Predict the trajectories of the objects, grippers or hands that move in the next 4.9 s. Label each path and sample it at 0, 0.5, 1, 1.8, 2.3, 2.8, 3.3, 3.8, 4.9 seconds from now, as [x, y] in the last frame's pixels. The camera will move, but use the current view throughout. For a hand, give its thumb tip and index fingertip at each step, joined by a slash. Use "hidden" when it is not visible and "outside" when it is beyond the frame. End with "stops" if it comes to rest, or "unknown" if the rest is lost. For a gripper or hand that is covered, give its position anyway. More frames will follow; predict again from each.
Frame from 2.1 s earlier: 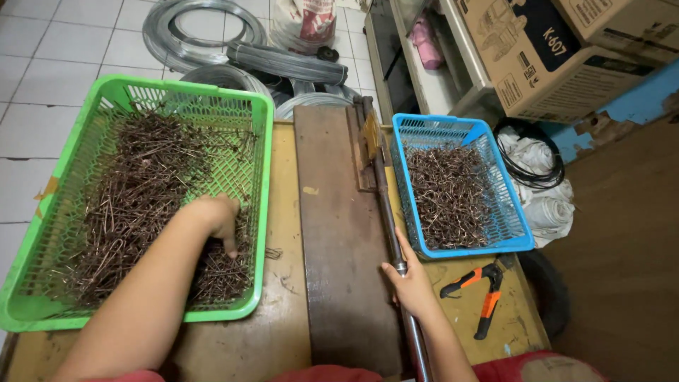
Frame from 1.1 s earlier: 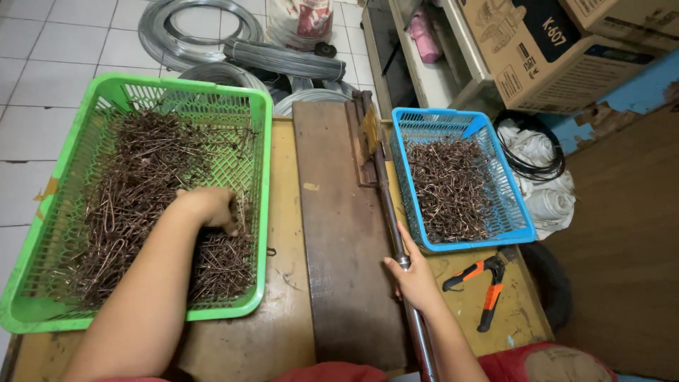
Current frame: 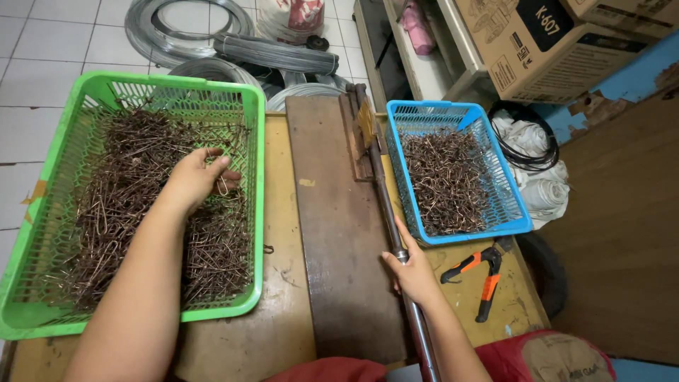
long metal press lever: [400, 249] [399, 248] [403, 246] [402, 244] [397, 248] [400, 245] [427, 218] [423, 219] [400, 245]
small bent copper wire piece: hidden hidden [309, 180] [337, 152] [344, 145] [346, 143] [345, 140] [343, 138] [363, 146]
left hand: [229, 158]/[221, 152] [237, 169]/[223, 138] [303, 168]/[312, 136] [338, 145]/[342, 141] [336, 148]/[336, 143] [338, 144]/[341, 140] [333, 142]/[336, 138] [336, 138]/[338, 135] [349, 146]/[341, 153]
right hand: [382, 254]/[395, 211] [384, 255]/[395, 217] [388, 254]/[398, 211] [391, 252]/[396, 215] [390, 259]/[399, 222] [394, 266]/[402, 224] [430, 249]/[429, 208] [428, 248]/[424, 207] [390, 253]/[399, 218]

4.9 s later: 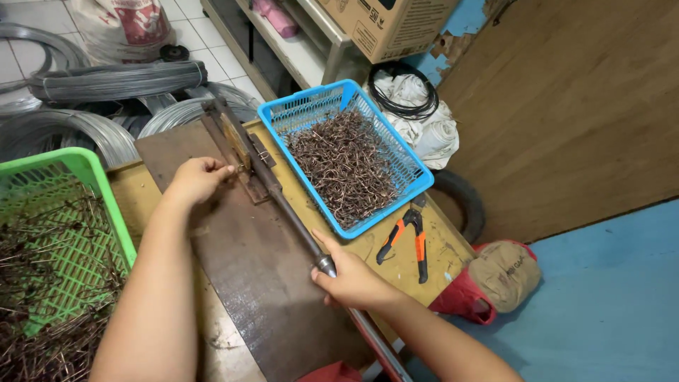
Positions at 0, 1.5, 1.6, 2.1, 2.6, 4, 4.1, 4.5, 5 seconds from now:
long metal press lever: [321, 258] [317, 248] [316, 248] [315, 246] [318, 244] [333, 247] [336, 252] [332, 254] [326, 256]
small bent copper wire piece: [249, 162] hidden hidden hidden hidden [257, 218] [263, 235] [346, 170] hidden
left hand: [234, 168]/[229, 178] [345, 230]/[356, 203] [343, 231]/[357, 200] [344, 232]/[359, 195] [345, 229]/[356, 189] [246, 214]/[247, 212] [245, 232]/[247, 231] [269, 163]/[293, 161] [219, 156]/[234, 162]
right hand: [313, 272]/[311, 230] [321, 269]/[327, 264] [318, 268]/[326, 260] [315, 268]/[322, 260] [316, 263]/[318, 253] [329, 257]/[329, 214] [332, 262]/[332, 224] [327, 265]/[329, 231] [314, 266]/[315, 224]

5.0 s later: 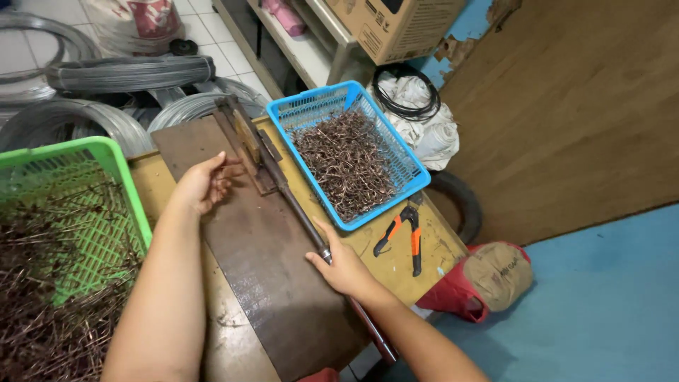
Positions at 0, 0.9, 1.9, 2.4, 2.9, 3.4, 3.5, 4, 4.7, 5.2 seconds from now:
long metal press lever: [323, 249] [319, 247] [319, 248] [320, 246] [320, 246] [321, 248] [321, 248] [322, 249] [323, 225] [323, 233]
small bent copper wire piece: hidden hidden hidden hidden hidden [98, 229] [84, 225] [182, 187] [242, 160] [249, 151]
left hand: [226, 153]/[240, 159] [141, 249]/[116, 232] [124, 237]/[130, 227] [122, 232]/[111, 209] [113, 219]/[112, 212] [95, 227]/[98, 220] [80, 220]/[87, 215] [175, 188]/[177, 185] [235, 164]/[235, 164] [242, 161]/[239, 151]
right hand: [311, 258]/[314, 220] [311, 253]/[307, 220] [310, 253]/[307, 224] [308, 251]/[306, 221] [308, 251]/[307, 220] [311, 254]/[308, 223] [311, 254]/[308, 224] [317, 267]/[310, 223] [319, 243]/[309, 205] [318, 253]/[308, 212]

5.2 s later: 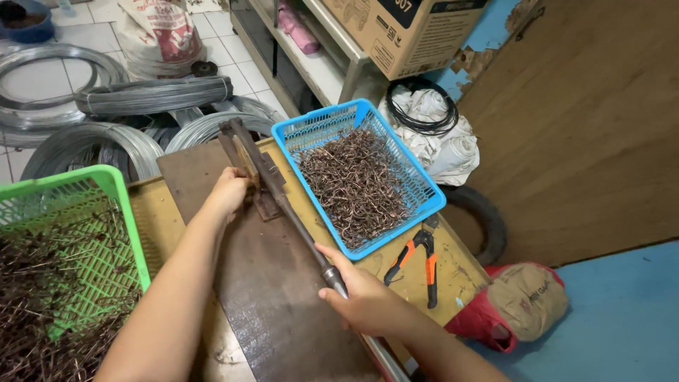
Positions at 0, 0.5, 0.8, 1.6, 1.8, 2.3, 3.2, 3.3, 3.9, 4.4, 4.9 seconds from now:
left hand: [251, 184]/[249, 174] [251, 185]/[244, 174] [255, 185]/[255, 192] [256, 175]/[233, 176] [335, 199]/[319, 180] [356, 236]/[357, 208] [353, 241]/[359, 205] [355, 242]/[364, 204] [353, 235]/[361, 198] [278, 191]/[273, 179] [248, 180]/[248, 179]
right hand: [323, 293]/[314, 245] [326, 295]/[319, 252] [325, 295]/[322, 256] [323, 294]/[321, 252] [323, 292]/[318, 254] [314, 287]/[328, 291] [316, 288]/[327, 287] [319, 288]/[327, 281] [318, 280]/[328, 278] [320, 284]/[332, 285] [318, 289]/[329, 289]

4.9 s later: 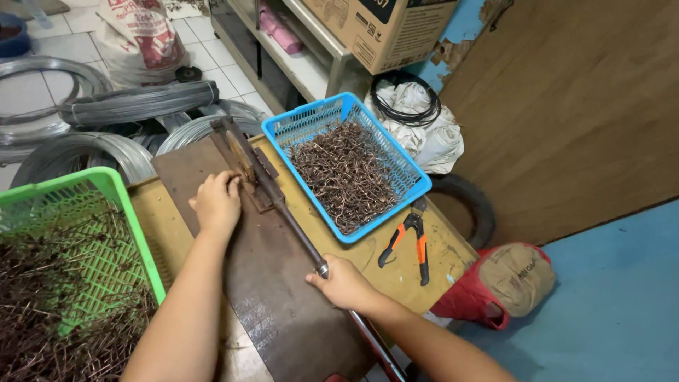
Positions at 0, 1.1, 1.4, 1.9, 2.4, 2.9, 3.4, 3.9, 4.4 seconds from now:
small bent copper wire piece: [244, 177] [247, 176] [246, 179] [263, 210] [251, 194] [312, 170] hidden hidden hidden
left hand: [236, 179]/[236, 178] [237, 180]/[240, 176] [234, 182]/[241, 180] [256, 210]/[260, 207] [246, 206]/[245, 203] [261, 186]/[275, 158] [201, 174]/[207, 171] [92, 232]/[87, 225] [143, 289]/[121, 268]
right hand: [310, 278]/[321, 277] [306, 280]/[324, 281] [309, 283]/[315, 259] [318, 271]/[319, 237] [319, 276]/[324, 252] [317, 280]/[322, 256] [317, 279]/[319, 240] [313, 274]/[307, 238] [313, 272]/[308, 235]

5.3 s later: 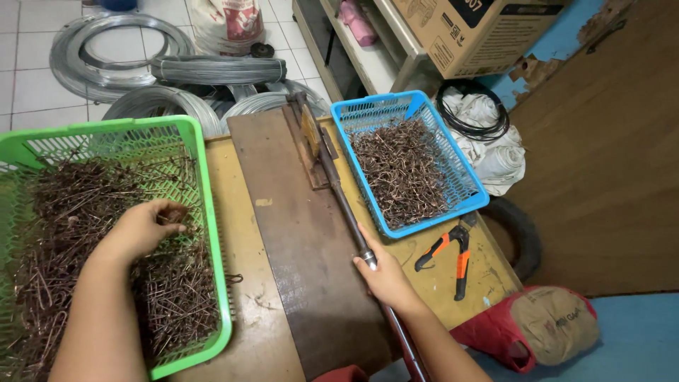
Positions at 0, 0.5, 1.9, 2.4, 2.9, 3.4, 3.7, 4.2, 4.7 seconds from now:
long metal press lever: [366, 251] [367, 252] [366, 251] [366, 252] [369, 252] [366, 253] [373, 248] [379, 228] [377, 238]
small bent copper wire piece: hidden hidden hidden hidden [173, 191] [248, 176] [278, 161] [296, 155] [310, 151]
left hand: [184, 231]/[187, 212] [165, 191]/[165, 185] [197, 209]/[188, 200] [179, 202]/[170, 188] [170, 192]/[151, 166] [241, 177]/[230, 168] [271, 160]/[262, 151] [288, 155]/[280, 150] [306, 149]/[302, 143]
right hand: [356, 259]/[357, 223] [357, 260]/[358, 223] [357, 261]/[358, 226] [356, 260]/[358, 223] [357, 261]/[360, 223] [354, 272]/[355, 227] [366, 270]/[362, 226] [375, 248]/[369, 207] [372, 257]/[368, 217]

